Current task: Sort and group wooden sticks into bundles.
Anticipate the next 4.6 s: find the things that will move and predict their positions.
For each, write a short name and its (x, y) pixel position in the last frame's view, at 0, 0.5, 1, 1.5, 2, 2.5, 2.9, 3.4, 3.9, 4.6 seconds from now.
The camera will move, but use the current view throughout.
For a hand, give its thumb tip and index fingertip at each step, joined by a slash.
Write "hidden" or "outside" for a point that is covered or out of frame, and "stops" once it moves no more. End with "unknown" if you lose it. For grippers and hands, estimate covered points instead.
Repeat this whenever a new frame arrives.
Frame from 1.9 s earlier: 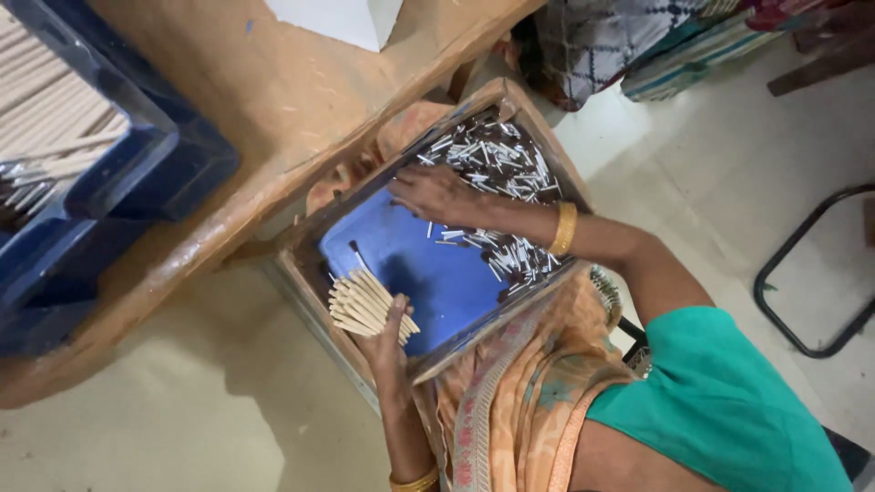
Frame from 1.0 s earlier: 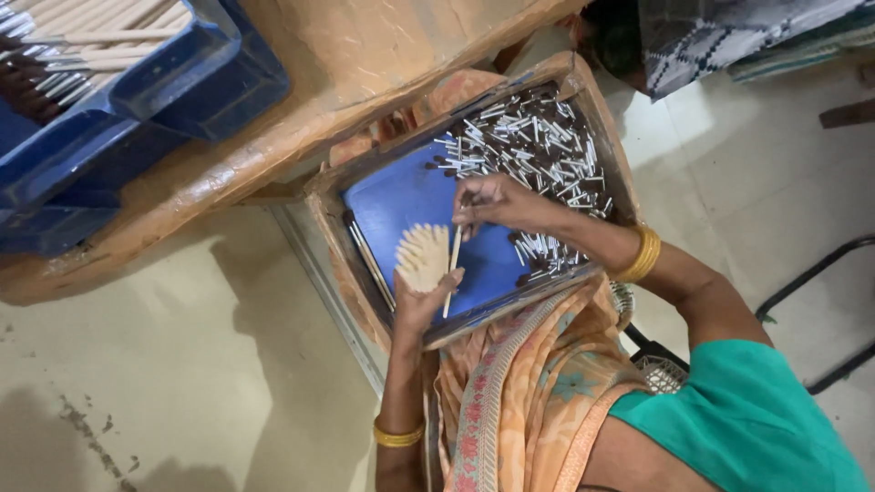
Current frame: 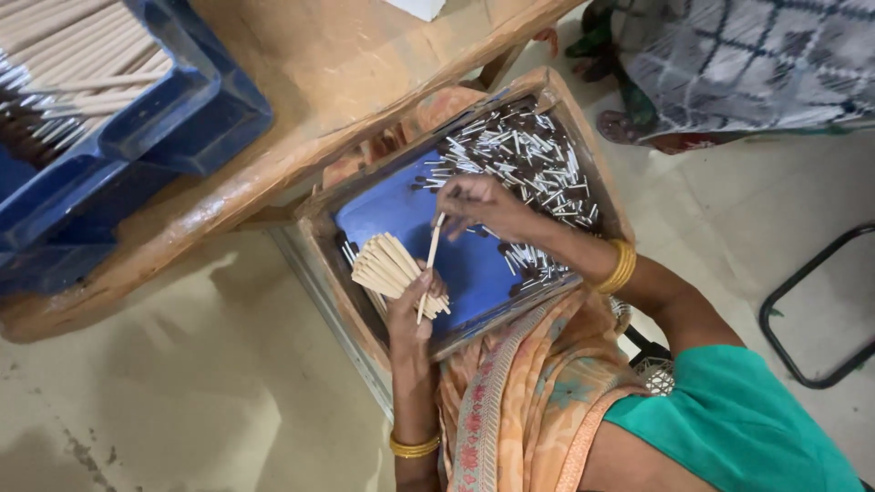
bundle of wooden sticks: (395, 275) (439, 290) (386, 295) (390, 273) (395, 263) (392, 262) (427, 265) (379, 277) (394, 268) (410, 282)
wooden brush stick: (429, 269) (444, 251) (372, 264) hidden hidden hidden hidden hidden hidden hidden
wooden brush stick: hidden hidden hidden hidden (421, 264) (421, 260) (425, 234) (415, 258) (415, 258) hidden
wooden brush stick: hidden hidden hidden hidden hidden hidden hidden (409, 271) (429, 268) (415, 249)
left hand: (426, 276)/(423, 263) (442, 300)/(432, 282) (416, 306)/(406, 298) (422, 280)/(409, 267) (427, 267)/(414, 254) (423, 265)/(421, 254) (427, 266)/(417, 257) (413, 276)/(399, 262) (432, 272)/(423, 257) (414, 282)/(405, 269)
right hand: (446, 201)/(439, 206) (452, 210)/(448, 203) (411, 203)/(422, 193) (446, 178)/(440, 164) (487, 186)/(476, 175) (439, 195)/(435, 197) (430, 202)/(428, 199) (419, 185)/(418, 182) (436, 203)/(435, 203) (436, 217)/(429, 210)

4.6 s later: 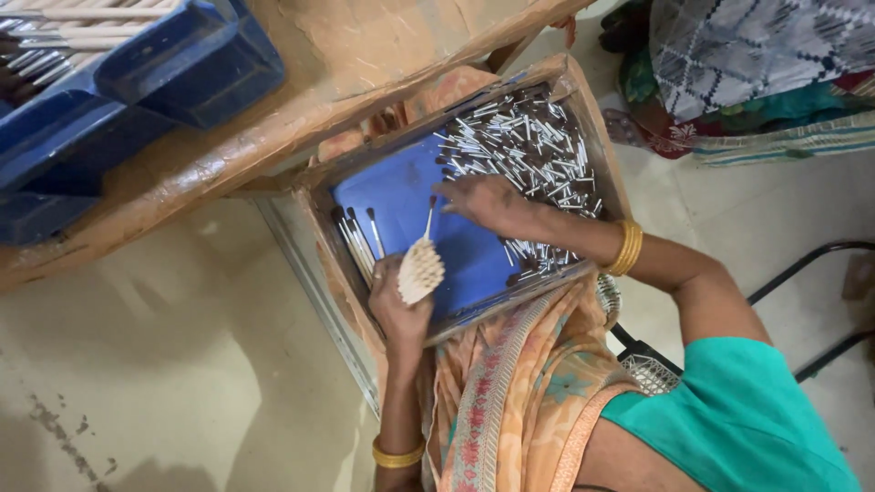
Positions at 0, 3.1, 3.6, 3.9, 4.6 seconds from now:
bundle of wooden sticks: (420, 272) (385, 291) (387, 258) (383, 261) (407, 252)
left hand: (423, 272)/(416, 258) (390, 308)/(388, 295) (416, 264)/(406, 263) (412, 260)/(398, 250) (440, 260)/(429, 245)
right hand: (450, 207)/(442, 199) (457, 193)/(449, 185) (435, 154)/(436, 148) (437, 166)/(411, 139) (444, 203)/(442, 207)

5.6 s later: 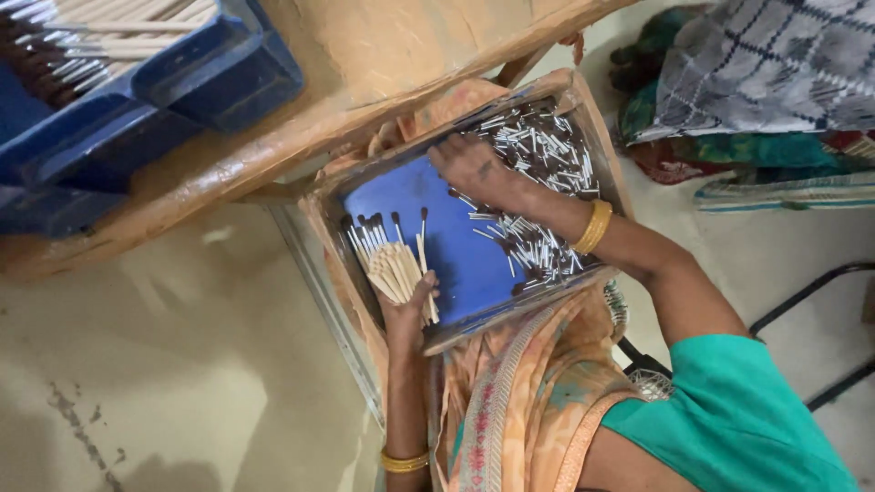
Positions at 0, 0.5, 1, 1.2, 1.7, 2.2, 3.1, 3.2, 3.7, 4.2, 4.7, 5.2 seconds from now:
bundle of wooden sticks: (398, 276) (407, 270) (407, 292) (397, 285) (411, 274) (418, 269) (417, 278) (416, 274) (441, 278) (400, 266) (398, 269) (399, 282)
wooden brush stick: hidden hidden hidden hidden (444, 275) (450, 258) (479, 259) (479, 259) (479, 259) hidden hidden hidden
left hand: (432, 276)/(418, 264) (438, 267)/(438, 259) (434, 293)/(423, 284) (430, 286)/(418, 274) (445, 276)/(443, 264) (455, 271)/(452, 262) (442, 285)/(437, 273) (442, 285)/(437, 273) (461, 289)/(453, 273) (428, 269)/(421, 257) (426, 267)/(419, 254) (425, 274)/(412, 262)
right hand: (452, 166)/(445, 153) (457, 199)/(455, 204) (442, 174)/(436, 162) (430, 186)/(427, 172) (459, 210)/(452, 216) (460, 224)/(458, 226) (473, 127)/(477, 29) (467, 94)/outside (520, 134)/(499, 100) (442, 164)/(446, 146) (455, 195)/(451, 186) (452, 212)/(446, 201)

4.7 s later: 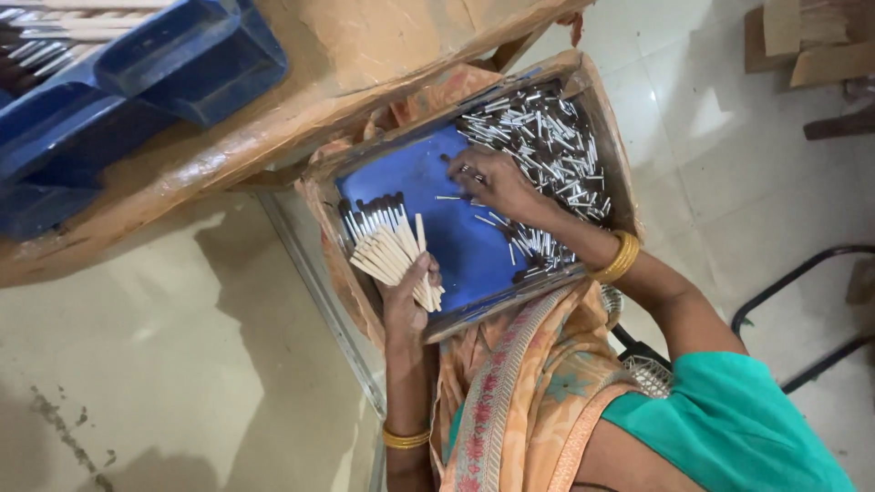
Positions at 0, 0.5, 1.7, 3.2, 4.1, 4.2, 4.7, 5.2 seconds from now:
bundle of wooden sticks: (395, 260) (395, 273) (392, 277) (405, 263) (403, 283) (395, 275) (412, 256) (414, 253)
wooden brush stick: hidden hidden hidden hidden hidden hidden (442, 253) (452, 235)
left hand: (425, 258)/(417, 244) (422, 266)/(410, 253) (425, 276)/(413, 266) (432, 260)/(426, 251) (427, 279)/(412, 271) (426, 275)/(405, 265) (438, 251)/(442, 241) (450, 251)/(448, 244)
right hand: (456, 184)/(452, 175) (451, 202)/(446, 191) (463, 178)/(448, 164) (451, 174)/(448, 176) (474, 144)/(463, 133) (478, 144)/(459, 128) (463, 183)/(453, 190) (461, 201)/(458, 204)

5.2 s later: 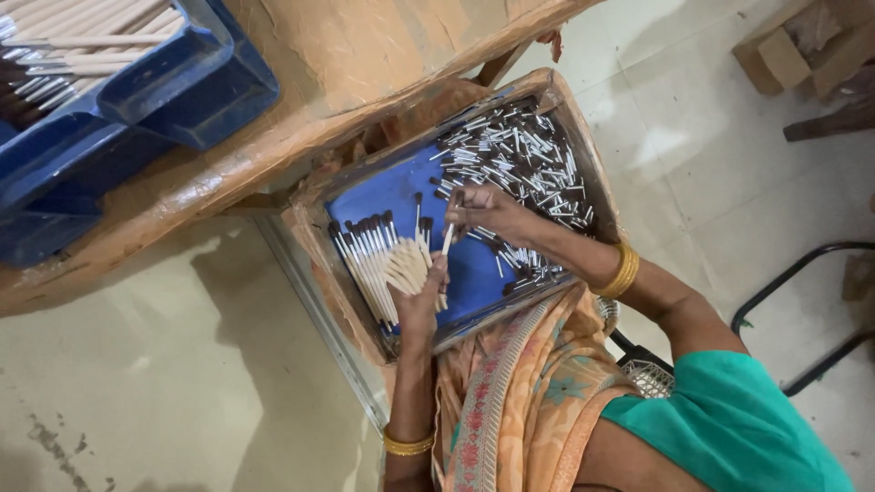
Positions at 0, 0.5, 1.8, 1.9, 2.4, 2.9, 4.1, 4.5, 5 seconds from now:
bundle of wooden sticks: (409, 268) (404, 277) (418, 276) (451, 287) (409, 282) (400, 276) (389, 286) (401, 290) (416, 282)
wooden brush stick: (446, 249) (455, 280) hidden hidden hidden hidden hidden hidden hidden
left hand: (444, 264)/(442, 257) (430, 278)/(415, 266) (449, 272)/(440, 263) (457, 278)/(446, 270) (427, 286)/(414, 273) (427, 273)/(419, 261) (415, 279)/(417, 268) (425, 283)/(431, 272) (434, 276)/(428, 268)
right hand: (452, 215)/(449, 219) (445, 163)/(442, 153) (458, 218)/(456, 223) (459, 223)/(455, 227) (454, 193)/(444, 184) (444, 196)/(442, 194) (426, 191)/(426, 191) (442, 211)/(439, 220) (443, 218)/(444, 225)

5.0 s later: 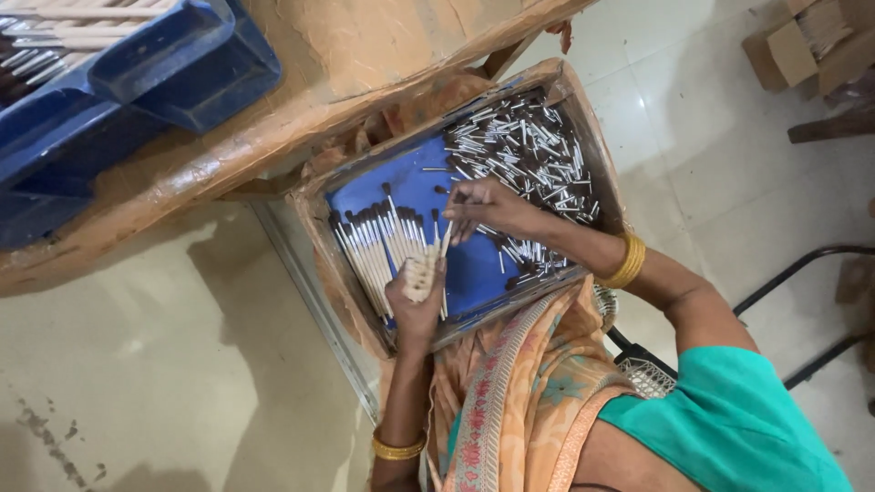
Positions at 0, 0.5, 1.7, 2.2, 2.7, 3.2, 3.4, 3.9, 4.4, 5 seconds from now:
bundle of wooden sticks: (420, 275) (396, 280) hidden hidden (374, 305) (448, 278) (418, 273) (404, 278) (420, 266) (432, 266)
wooden brush stick: hidden hidden hidden (459, 294) (425, 307) (468, 271) (468, 271) (468, 271) (468, 271) hidden
right hand: (449, 211)/(450, 218) (431, 188)/(433, 179) (459, 180)/(466, 174) (462, 229)/(453, 233) (466, 252)/(457, 254) (475, 179)/(468, 174) (460, 160)/(459, 154) (459, 203)/(457, 201) (468, 226)/(464, 230) (482, 164)/(474, 158)

